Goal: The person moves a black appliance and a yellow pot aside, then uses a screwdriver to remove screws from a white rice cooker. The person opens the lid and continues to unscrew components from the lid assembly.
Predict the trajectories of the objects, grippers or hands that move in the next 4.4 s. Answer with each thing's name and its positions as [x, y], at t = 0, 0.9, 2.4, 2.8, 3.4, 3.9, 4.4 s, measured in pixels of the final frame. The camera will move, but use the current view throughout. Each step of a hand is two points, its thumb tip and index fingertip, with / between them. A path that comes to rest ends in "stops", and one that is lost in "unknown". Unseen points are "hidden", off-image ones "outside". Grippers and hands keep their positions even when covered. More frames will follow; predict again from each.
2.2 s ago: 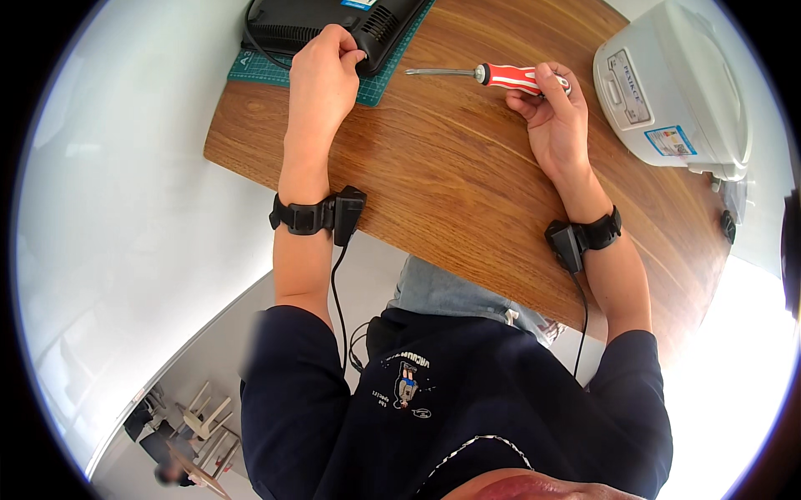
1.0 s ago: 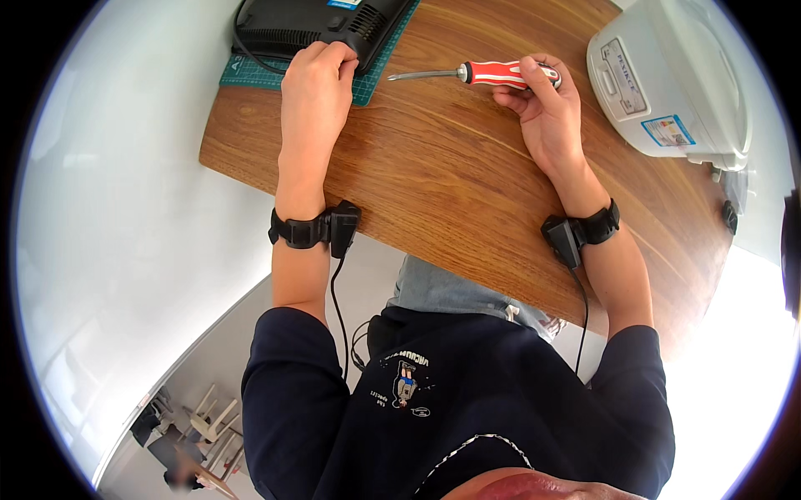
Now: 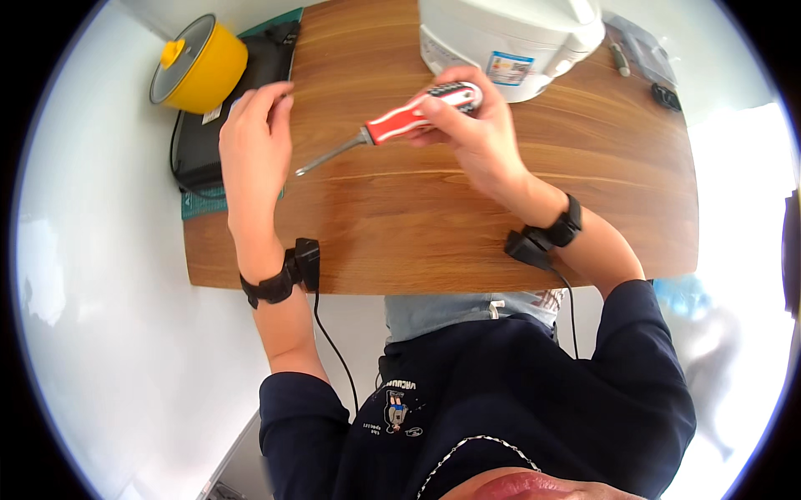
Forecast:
screwdriver with stars-and-stripes handle: [389, 125] [632, 107] [633, 98] [638, 101] [611, 87] [583, 70] [560, 50]
white rice cooker: [507, 37] [465, 16] [483, 10] [495, 8] outside outside outside
left hand: [291, 99]/[289, 86] [382, 6]/outside [385, 3]/outside outside [436, 2]/outside [482, 20]/outside [491, 27]/outside
right hand: [432, 97]/[438, 82] [666, 126]/[669, 125] [674, 133]/[661, 117] [673, 137]/[666, 120] [622, 130]/[640, 112] [574, 115]/[607, 88] [538, 85]/[567, 55]

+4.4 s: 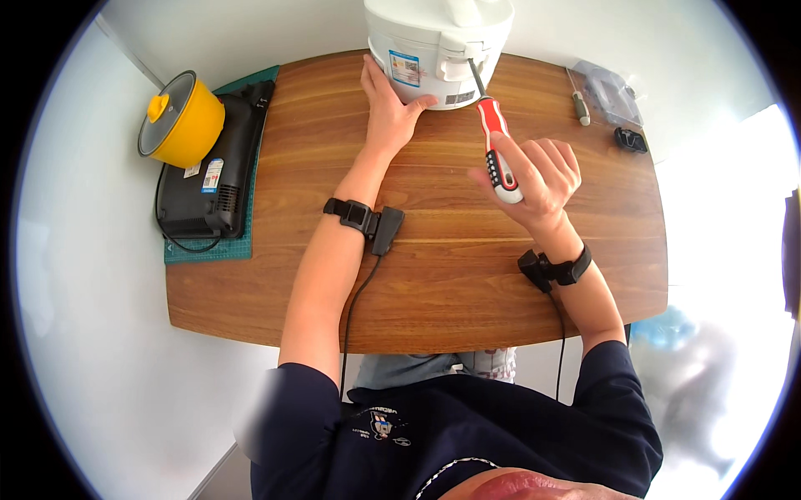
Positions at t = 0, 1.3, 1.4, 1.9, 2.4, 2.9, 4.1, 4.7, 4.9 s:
screwdriver with stars-and-stripes handle: [493, 125] [507, 112] [504, 113] [507, 115] [508, 116] [510, 114] [507, 111] [518, 110] [516, 109]
left hand: [444, 100]/[364, 57] [461, 103]/[379, 44] [461, 103]/[380, 44] [455, 102]/[374, 46] stops
right hand: [473, 163]/[497, 131] [491, 157]/[525, 128] [493, 159]/[521, 131] [502, 160]/[520, 129] [502, 159]/[517, 127] [502, 155]/[520, 122] [526, 159]/[519, 129] [526, 149]/[532, 118] [517, 146]/[529, 114]

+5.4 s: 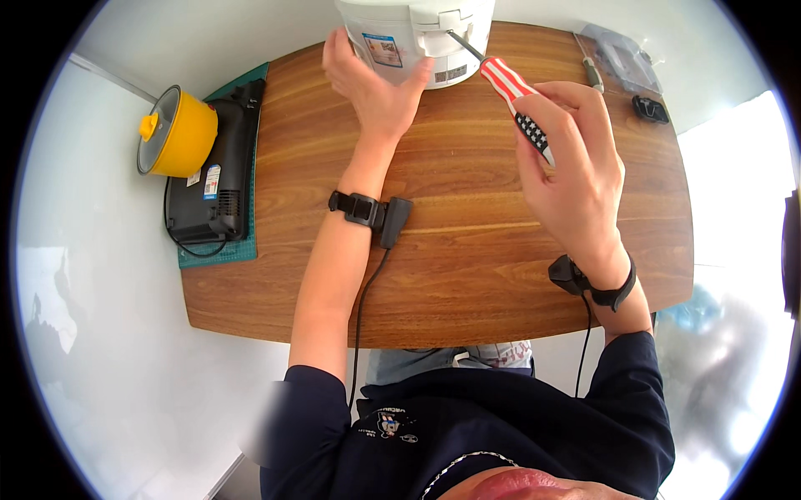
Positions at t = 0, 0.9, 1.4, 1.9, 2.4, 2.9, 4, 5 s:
screwdriver with stars-and-stripes handle: [504, 82] [498, 92] [496, 98] [499, 96] [498, 100] [533, 103] [533, 88] [510, 89]
left hand: [431, 65]/[351, 35] [435, 37]/[459, 33] [437, 36]/[459, 35] [437, 34]/[457, 34] [443, 36]/[459, 35] [448, 35]/[458, 39] [446, 36]/[462, 37] [439, 37]/[449, 43]
right hand: [517, 129]/[520, 98] [508, 142]/[508, 105] [481, 152]/[510, 106] [524, 144]/[509, 119] [519, 151]/[505, 130] [565, 147]/[555, 118] [567, 138]/[557, 107] [531, 131]/[527, 98]

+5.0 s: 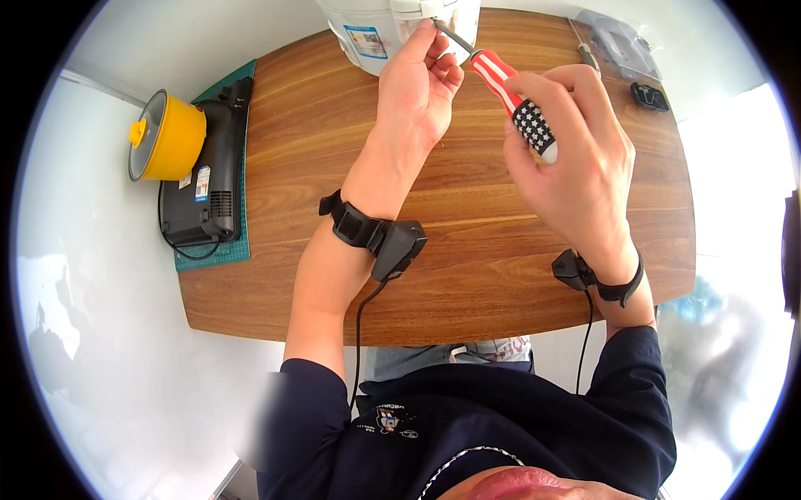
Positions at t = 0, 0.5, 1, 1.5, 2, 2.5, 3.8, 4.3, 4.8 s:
screwdriver with stars-and-stripes handle: [498, 77] [503, 74] [491, 83] [490, 83] [487, 91] [486, 91] [562, 59] [550, 61] [541, 62]
small metal screw: [434, 20] [434, 19] [437, 23] [438, 23] [440, 25] [438, 23] [318, 106] stops
left hand: [425, 26]/[436, 32] [428, 27]/[440, 31] [426, 24]/[438, 27] [427, 20]/[437, 24] [430, 22]/[445, 26] [429, 23]/[447, 26] [318, 111]/[312, 113] [316, 112]/[312, 106] [309, 109]/[306, 108]
right hand: [522, 121]/[516, 86] [516, 114]/[528, 79] [491, 135]/[507, 94] [522, 140]/[505, 118] [514, 150]/[511, 139] [514, 156]/[513, 145] [601, 71]/[582, 72] [585, 68]/[572, 72] [574, 65]/[564, 70]

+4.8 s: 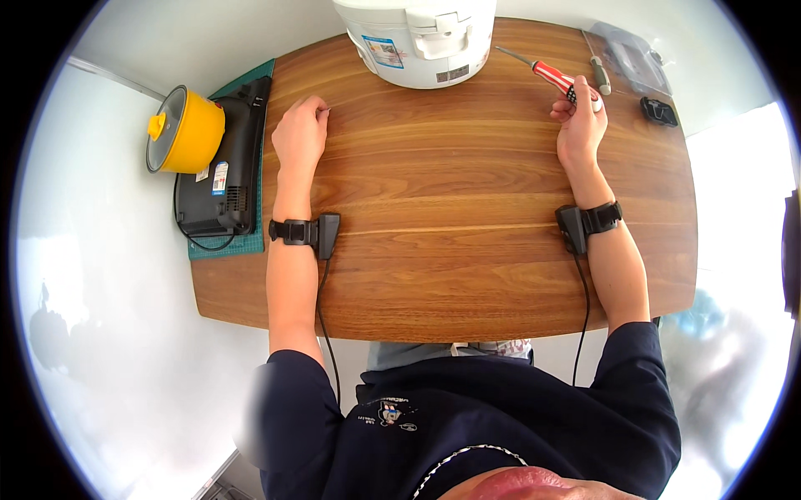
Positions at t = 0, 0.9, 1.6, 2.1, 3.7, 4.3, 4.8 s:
screwdriver with stars-and-stripes handle: [549, 75] [545, 75] [542, 67] [535, 69] hidden [527, 70] [527, 71]
white plastic hinge cover: [439, 34] [439, 34] [439, 34] [439, 34] [416, 54] [412, 66] [421, 64]
left hand: [325, 111]/[322, 110] [437, 65]/[451, 0] [434, 63]/[449, 2] [439, 69]/[380, 17] [454, 53]/[383, 38] [452, 58]/[380, 53] [452, 59]/[383, 50]
right hand: [581, 79]/[571, 83] [573, 78]/[566, 81] [557, 79]/[555, 73] [549, 81]/[549, 75] unknown

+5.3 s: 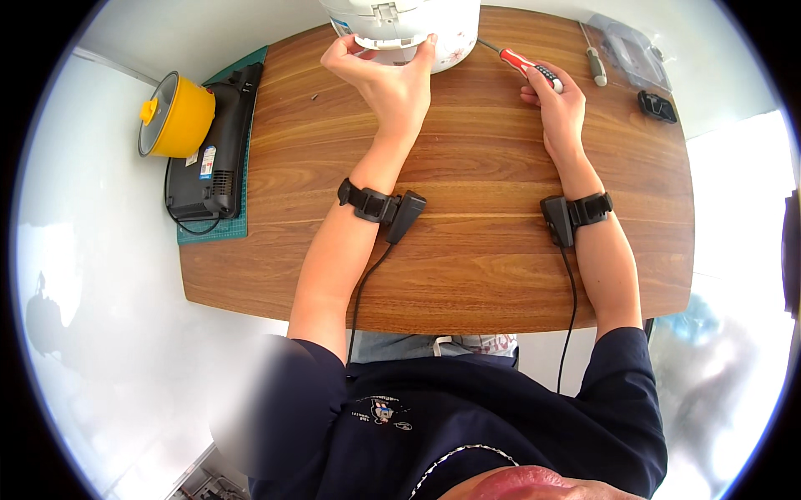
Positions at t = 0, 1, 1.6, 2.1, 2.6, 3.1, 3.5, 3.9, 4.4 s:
white plastic hinge cover: [389, 44] [403, 48] [382, 43] [390, 39] [394, 40] [309, 28] [294, 71] [309, 63] [305, 65]
left hand: [436, 43]/[358, 35] [434, 49]/[366, 32] [430, 39]/[347, 28] [414, 35]/outside [422, 35]/outside [348, 28]/[270, 17] [287, 66]/[296, 61] [303, 58]/[288, 56] [318, 98]/[312, 94]

